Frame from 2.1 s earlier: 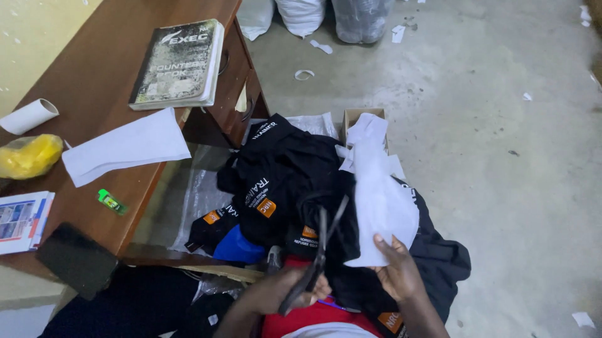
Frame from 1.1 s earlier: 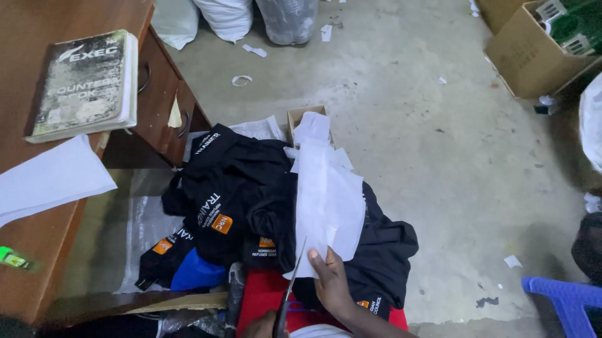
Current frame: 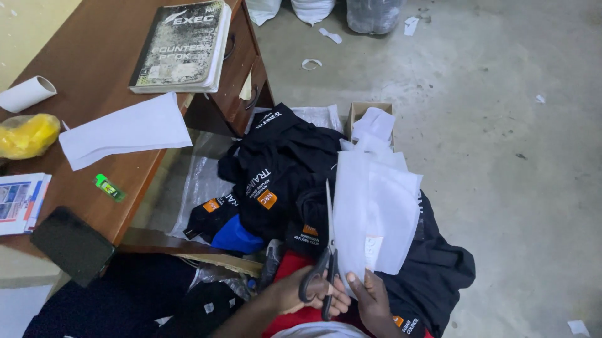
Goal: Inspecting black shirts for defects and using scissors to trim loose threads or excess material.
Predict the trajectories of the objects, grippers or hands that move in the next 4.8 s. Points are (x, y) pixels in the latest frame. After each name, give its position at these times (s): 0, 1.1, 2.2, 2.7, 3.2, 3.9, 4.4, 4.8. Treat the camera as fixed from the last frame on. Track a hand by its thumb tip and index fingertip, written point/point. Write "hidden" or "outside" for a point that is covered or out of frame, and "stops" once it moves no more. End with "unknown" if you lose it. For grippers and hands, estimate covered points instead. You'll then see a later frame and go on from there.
black-handled scissors: (331, 249) (316, 248) (339, 265) (339, 265) (345, 265) (355, 273) (357, 274) (327, 258)
white backing sheet: (374, 218) (378, 235) (427, 259) (426, 258) (426, 259) (423, 265) (429, 265) (436, 243)
black shirt with orange logo: (414, 263) (403, 228) (376, 219) (374, 219) (373, 218) (369, 217) (369, 218) (364, 222)
left hand: (327, 290)/(341, 290) (280, 256)/(282, 240) (318, 290)/(317, 288) (309, 291)/(311, 283) (318, 293)/(316, 292) (327, 305)/(319, 302) (330, 306)/(322, 304) (311, 282)/(312, 283)
right hand: (351, 277)/(342, 276) (389, 228)/(389, 223) (404, 287)/(413, 261) (405, 284)/(412, 256) (404, 286)/(414, 258) (412, 305)/(418, 263) (415, 310)/(421, 265) (432, 267)/(434, 250)

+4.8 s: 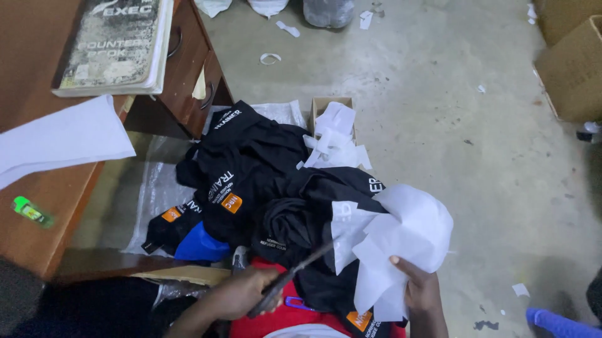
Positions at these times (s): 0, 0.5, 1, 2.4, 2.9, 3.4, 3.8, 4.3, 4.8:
black-handled scissors: (293, 271) (317, 185) (297, 206) (314, 288) (303, 269) (288, 263) (291, 274) (290, 285) (300, 301)
white backing sheet: (400, 239) (398, 222) (389, 218) hidden (355, 269) (373, 277) (370, 292) (373, 287) (361, 293)
black shirt with orange logo: (329, 225) (349, 242) (350, 242) hidden (359, 226) (359, 229) (358, 234) (361, 226) (358, 228)
left hand: (278, 299)/(279, 300) (339, 221)/(329, 211) (321, 241)/(312, 231) (291, 332)/(281, 337) (286, 303)/(278, 302) (243, 264)/(248, 248) (248, 273)/(251, 260) (264, 309)/(274, 296) outside/(270, 336)
right hand: (398, 265)/(399, 246) (415, 214)/(405, 212) (404, 204)/(396, 196) unknown

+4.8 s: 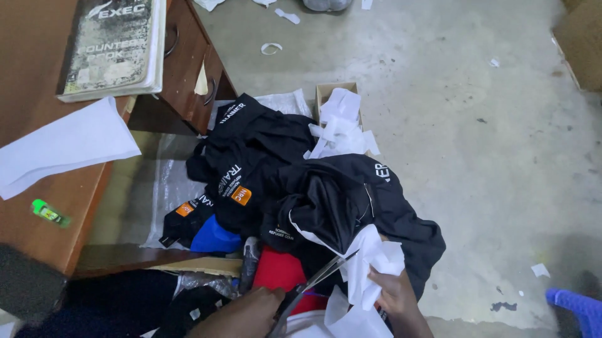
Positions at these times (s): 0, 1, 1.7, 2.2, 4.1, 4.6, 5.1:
black-handled scissors: (304, 288) (300, 287) (306, 283) (283, 192) (281, 231) (286, 161) (268, 165)
white backing sheet: (367, 280) (332, 292) (313, 306) (392, 255) (333, 135) stops
black shirt with orange logo: (362, 216) (353, 223) (352, 226) (348, 221) (344, 227) (357, 233) (355, 223)
left hand: (277, 326)/(276, 322) (272, 324)/(273, 319) (296, 332)/(279, 327) (299, 225)/(296, 226) (295, 262)/(299, 259) (305, 177)/(289, 167) (309, 209)/(301, 196)
right hand: (373, 276)/(376, 245) (349, 286)/(357, 247) (324, 294)/(341, 239) (387, 231)/(393, 209) (377, 165)/(373, 160) (341, 215)/(347, 209) (330, 203)/(328, 207)

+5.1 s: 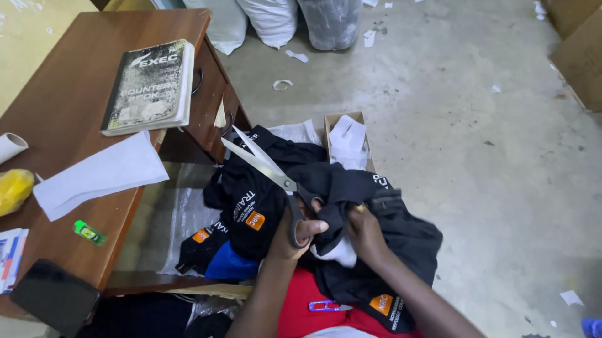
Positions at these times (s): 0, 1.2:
black-handled scissors: (289, 186) (327, 326)
left hand: (329, 226)/(320, 214) outside/(300, 316)

